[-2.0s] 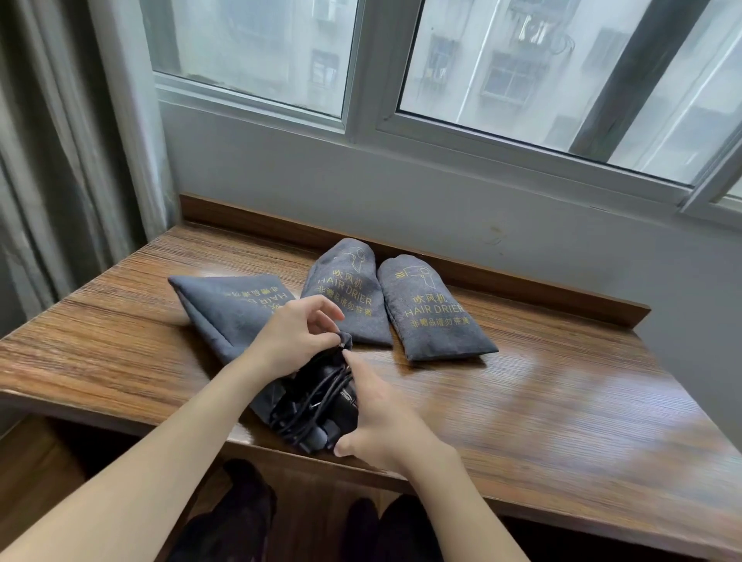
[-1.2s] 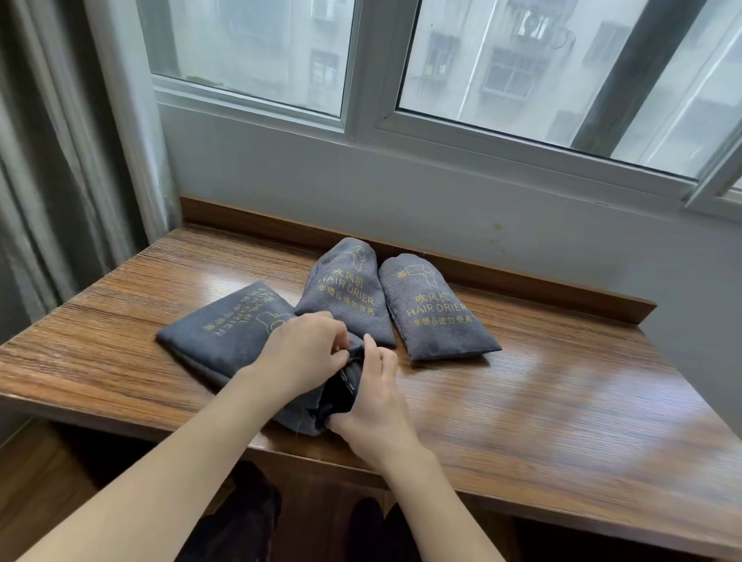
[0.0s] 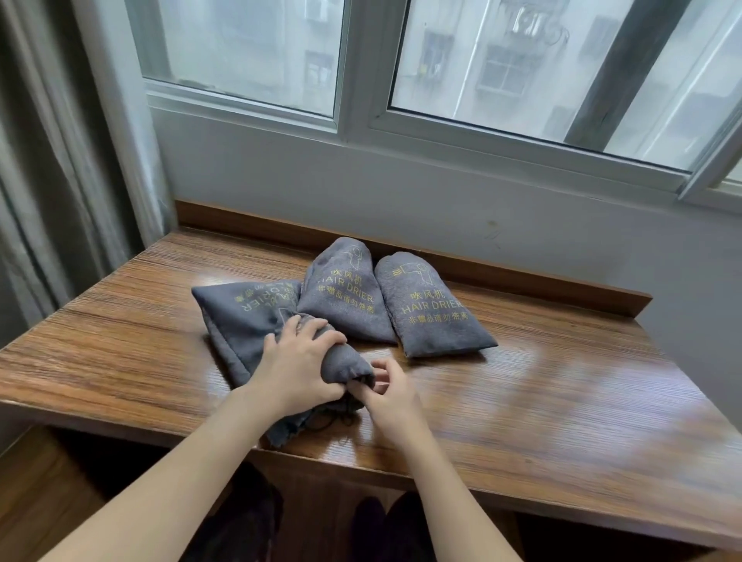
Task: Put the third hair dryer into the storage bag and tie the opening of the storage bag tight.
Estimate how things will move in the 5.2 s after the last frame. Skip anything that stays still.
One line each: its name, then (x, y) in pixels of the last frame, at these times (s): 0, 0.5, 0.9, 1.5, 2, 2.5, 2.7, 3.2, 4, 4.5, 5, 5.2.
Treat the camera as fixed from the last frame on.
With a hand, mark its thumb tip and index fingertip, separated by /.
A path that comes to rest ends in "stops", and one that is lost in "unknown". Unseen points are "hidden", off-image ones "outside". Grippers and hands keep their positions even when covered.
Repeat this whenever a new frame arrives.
gray drawstring hair dryer bag: (269, 336) (286, 346) (279, 350) (275, 347) (275, 349) (279, 345) (280, 346) (275, 337) (269, 333) (250, 326) (266, 332) (267, 333)
left hand: (346, 391)/(346, 340) (302, 361)/(316, 335) (311, 388)/(339, 354) (315, 360)/(318, 348) (300, 374)/(310, 349) (272, 367)/(273, 363) (283, 388)/(274, 382) (271, 381)/(281, 376) (279, 350)/(284, 354) (310, 353)/(313, 352) (268, 357)/(267, 352) (306, 379)/(300, 379)
right hand: (348, 382)/(360, 373) (375, 392)/(366, 383) (353, 403)/(355, 390) (317, 402)/(334, 409) (390, 374)/(391, 386) (386, 369)/(394, 380) (391, 369)/(397, 377) (363, 372)/(373, 372) (347, 374)/(352, 356) (297, 354)/(303, 364) (316, 387)/(326, 377) (314, 396)/(321, 372)

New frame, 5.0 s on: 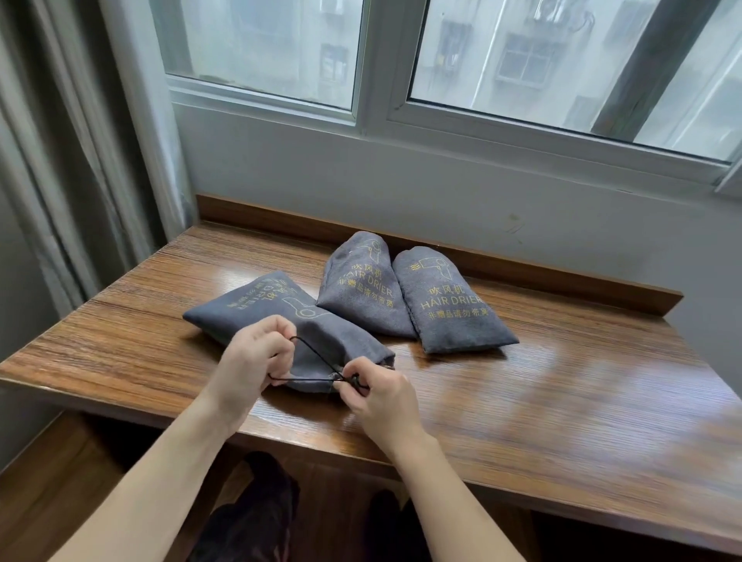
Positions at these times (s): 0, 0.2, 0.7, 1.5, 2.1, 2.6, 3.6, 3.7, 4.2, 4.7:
gray drawstring hair dryer bag: (288, 326) (288, 327) (295, 328) (287, 329) (283, 331) (280, 331) (267, 327) stops
left hand: (290, 350)/(289, 345) (326, 373)/(320, 373) (304, 376)/(305, 371) (400, 364)/(377, 367) (373, 395)/(360, 371) (346, 404)/(326, 398) (366, 377)/(354, 363) (367, 377)/(355, 359) (335, 337)/(339, 360) (321, 333)/(343, 365)
right hand: (336, 381)/(346, 371) (334, 390)/(341, 366) (423, 356)/(423, 351) (412, 362)/(412, 372) (434, 346)/(433, 354) (457, 360)/(465, 365) (351, 363)/(353, 379) (355, 365)/(355, 372) (345, 374)/(336, 395) (364, 364)/(354, 368)

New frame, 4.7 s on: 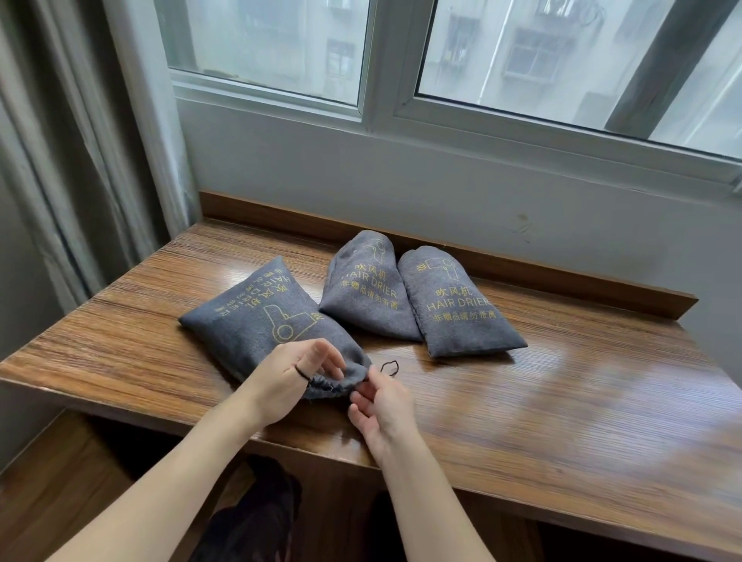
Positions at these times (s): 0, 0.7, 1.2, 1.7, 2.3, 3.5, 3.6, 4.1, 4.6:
left hand: (324, 338)/(347, 369) (360, 324)/(370, 350) (366, 401)/(359, 373) (364, 376)/(344, 379) (363, 382)/(348, 374) (358, 379)/(321, 365) (355, 387)/(312, 371) (324, 386)/(323, 386) (356, 408)/(356, 367)
right hand: (368, 368)/(358, 372) (383, 372)/(393, 362) (472, 350)/(492, 340) (417, 379)/(426, 386) (372, 357)/(357, 364) (354, 363)/(349, 370) (357, 368)/(351, 372) (347, 366)/(342, 376) (352, 363)/(341, 371)

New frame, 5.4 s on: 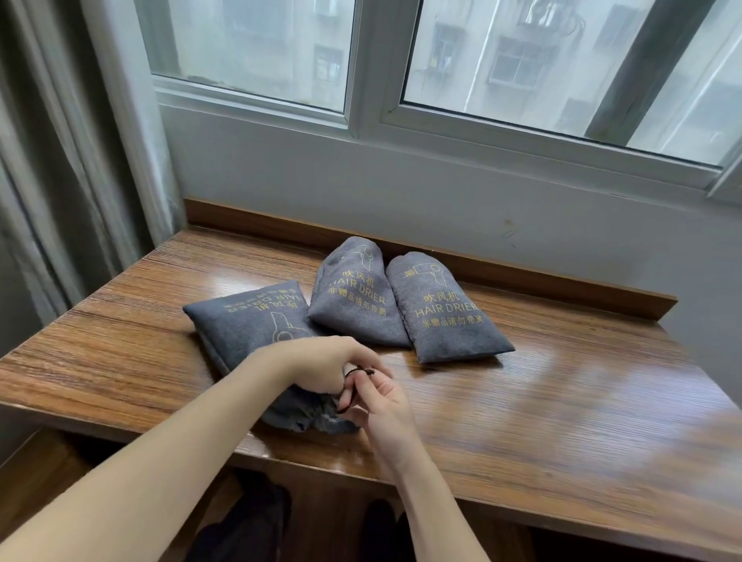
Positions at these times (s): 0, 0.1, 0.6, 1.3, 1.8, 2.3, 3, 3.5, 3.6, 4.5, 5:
gray drawstring hair dryer bag: (267, 342) (268, 344) (279, 360) (256, 349) (252, 347) (252, 349) (245, 349) stops
left hand: (341, 383)/(386, 378) (351, 374)/(364, 385) (315, 285)/(321, 269) (372, 366)/(365, 375) (390, 361)/(380, 369) (362, 371)/(355, 377) (367, 379)/(355, 363) (355, 383)/(355, 372) (355, 380)/(356, 364) (349, 382)/(351, 359) (347, 386)/(359, 384)
right hand: (356, 372)/(345, 385) (360, 372)/(349, 385) (339, 398)/(328, 405) (376, 372)/(368, 361) (363, 369)/(351, 388) (368, 384)/(350, 384) (387, 379)/(373, 377) (357, 366)/(358, 368) (359, 367)/(357, 370) (347, 390)/(349, 392) (356, 383)/(350, 385)

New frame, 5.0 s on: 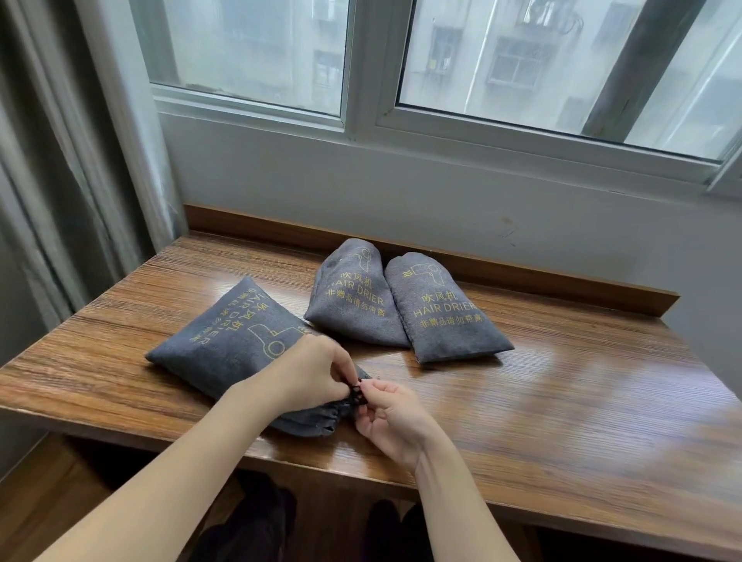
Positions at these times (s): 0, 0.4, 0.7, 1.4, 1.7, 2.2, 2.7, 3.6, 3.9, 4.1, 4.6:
gray drawstring hair dryer bag: (243, 351) (244, 350) (245, 351) (246, 350) (246, 350) (245, 350) (246, 350) (226, 408) (210, 400) (209, 388) (213, 357)
left hand: (345, 387)/(356, 385) (355, 385)/(357, 384) (351, 382)/(357, 382) (362, 387)/(368, 384) (365, 392)/(362, 381) (362, 396)/(348, 390) (376, 410)/(369, 384) (312, 352)/(312, 320) (280, 370)/(278, 306) (280, 352)/(262, 296) (256, 315)/(244, 285)
right hand: (354, 384)/(348, 386) (360, 385)/(365, 379) (358, 388)/(360, 384) (366, 386)/(361, 391) (370, 389)/(367, 391) (381, 389)/(378, 390) (392, 378)/(390, 369) (268, 392)/(303, 352) (260, 379)/(286, 335) (247, 365)/(271, 331) (216, 345)/(273, 306)

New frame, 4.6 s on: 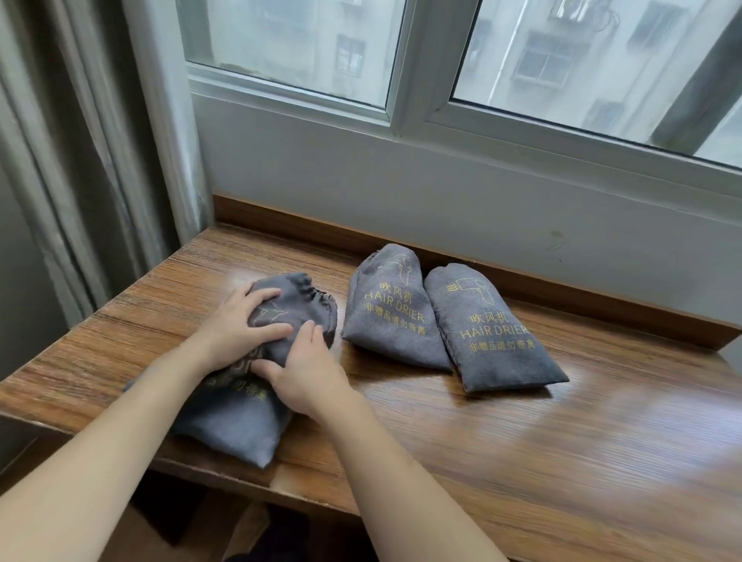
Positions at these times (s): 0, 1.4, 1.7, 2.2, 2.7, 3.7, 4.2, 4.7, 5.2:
gray drawstring hair dryer bag: (246, 373) (282, 274) (285, 269) (289, 274) (285, 272) (272, 268) (257, 261) stops
gray drawstring hair dryer bag: (393, 308) (393, 308) (393, 308) (386, 308) (358, 307) (345, 304) (341, 300) (339, 301) (332, 299)
gray drawstring hair dryer bag: (487, 330) (487, 330) (487, 330) (487, 330) (487, 330) (487, 330) (487, 330) (465, 330) (409, 315)
left hand: (296, 330)/(280, 292) (302, 259)/(291, 229) (287, 263)/(289, 235) (311, 269)/(304, 236) (311, 273)/(301, 230) (300, 270)/(296, 233) (360, 267)/(360, 238) (333, 296)/(364, 236) (315, 295)/(364, 234)
right hand: (251, 361)/(311, 318) (281, 264)/(313, 239) (301, 270)/(328, 251) (373, 282)/(390, 245) (347, 295)/(367, 251) (296, 288)/(335, 247) (357, 270)/(369, 244) (440, 299)/(470, 268) (399, 303)/(415, 259)

